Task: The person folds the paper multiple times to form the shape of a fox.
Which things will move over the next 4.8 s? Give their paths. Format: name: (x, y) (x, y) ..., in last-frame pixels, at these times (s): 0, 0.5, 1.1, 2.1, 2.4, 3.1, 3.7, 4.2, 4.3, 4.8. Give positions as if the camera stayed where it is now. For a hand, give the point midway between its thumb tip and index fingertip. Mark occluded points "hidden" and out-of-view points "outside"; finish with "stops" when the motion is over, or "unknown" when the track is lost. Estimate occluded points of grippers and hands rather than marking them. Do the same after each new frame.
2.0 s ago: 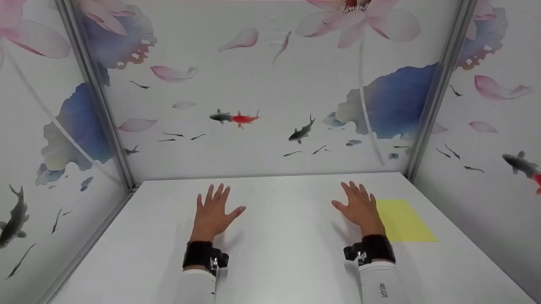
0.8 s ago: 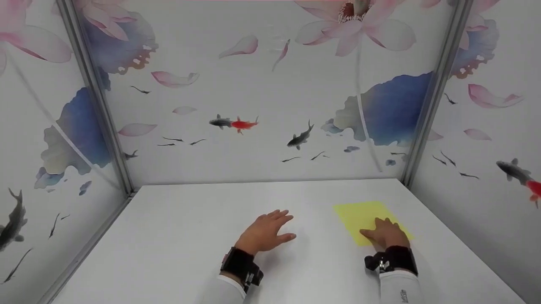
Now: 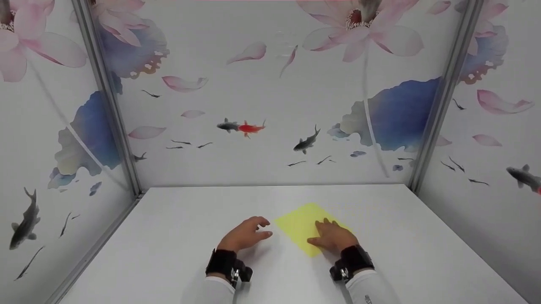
yellow sheet of paper: (312, 227) (285, 238) (281, 242) (282, 242) (282, 242) (283, 241) stops
left hand: (274, 230) (268, 238) (271, 247) (271, 248) (272, 249) (267, 232) (282, 215) (287, 208) (290, 212) (287, 253)
right hand: (317, 231) (292, 241) (288, 246) (311, 258) stops

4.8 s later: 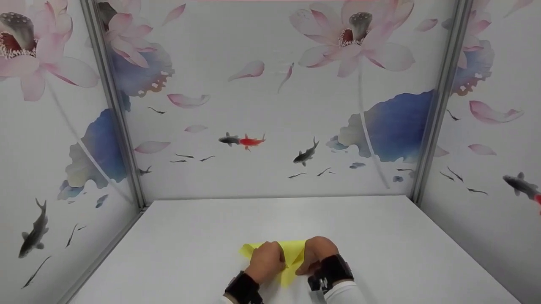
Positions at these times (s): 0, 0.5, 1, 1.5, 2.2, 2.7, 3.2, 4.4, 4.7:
left hand: (286, 263) (288, 255) (288, 254) (286, 250) (287, 271) stops

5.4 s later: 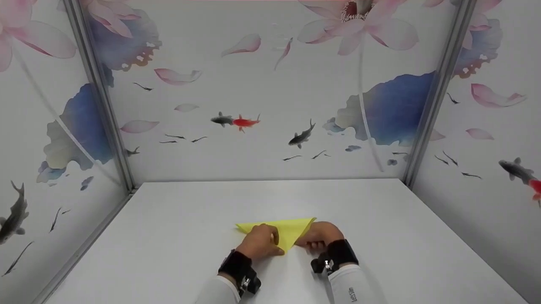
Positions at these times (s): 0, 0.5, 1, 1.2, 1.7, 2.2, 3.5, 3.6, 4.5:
right hand: (306, 246) (305, 245) (306, 246) (306, 246) (306, 247) (307, 246) (307, 246) (313, 243) (296, 231)

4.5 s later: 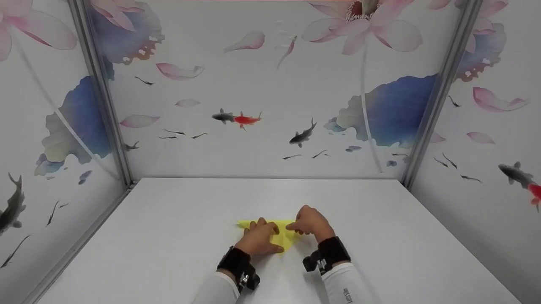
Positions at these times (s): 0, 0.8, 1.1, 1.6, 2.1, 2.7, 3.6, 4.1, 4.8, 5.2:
left hand: (284, 242) (278, 227) (283, 221) (280, 217) (274, 216) (257, 218) (257, 214) (274, 227) (276, 233) (277, 238)
right hand: (296, 230) (285, 243) stops

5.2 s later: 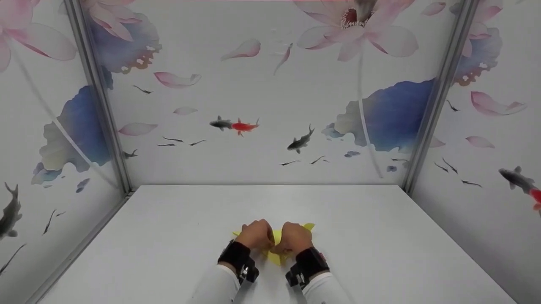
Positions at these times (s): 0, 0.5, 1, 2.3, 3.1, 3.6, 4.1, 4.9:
left hand: (274, 246) (275, 256) (275, 256) (261, 231) unknown
right hand: (283, 249) (289, 259) stops

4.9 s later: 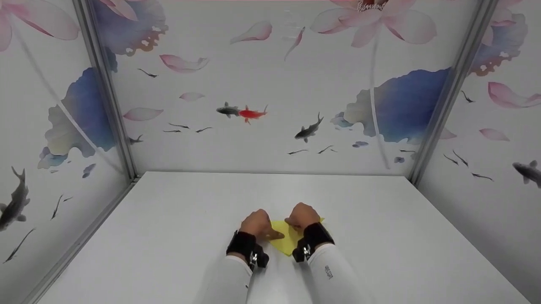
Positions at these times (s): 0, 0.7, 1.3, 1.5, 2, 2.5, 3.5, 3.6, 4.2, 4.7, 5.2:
left hand: (280, 235) (280, 232) (279, 233) (280, 233) (280, 233) (280, 234) (289, 220) (286, 221) (255, 223) (242, 221) (256, 211)
right hand: (298, 223) (321, 224) (330, 225) (330, 224) (334, 225) (304, 223) unknown

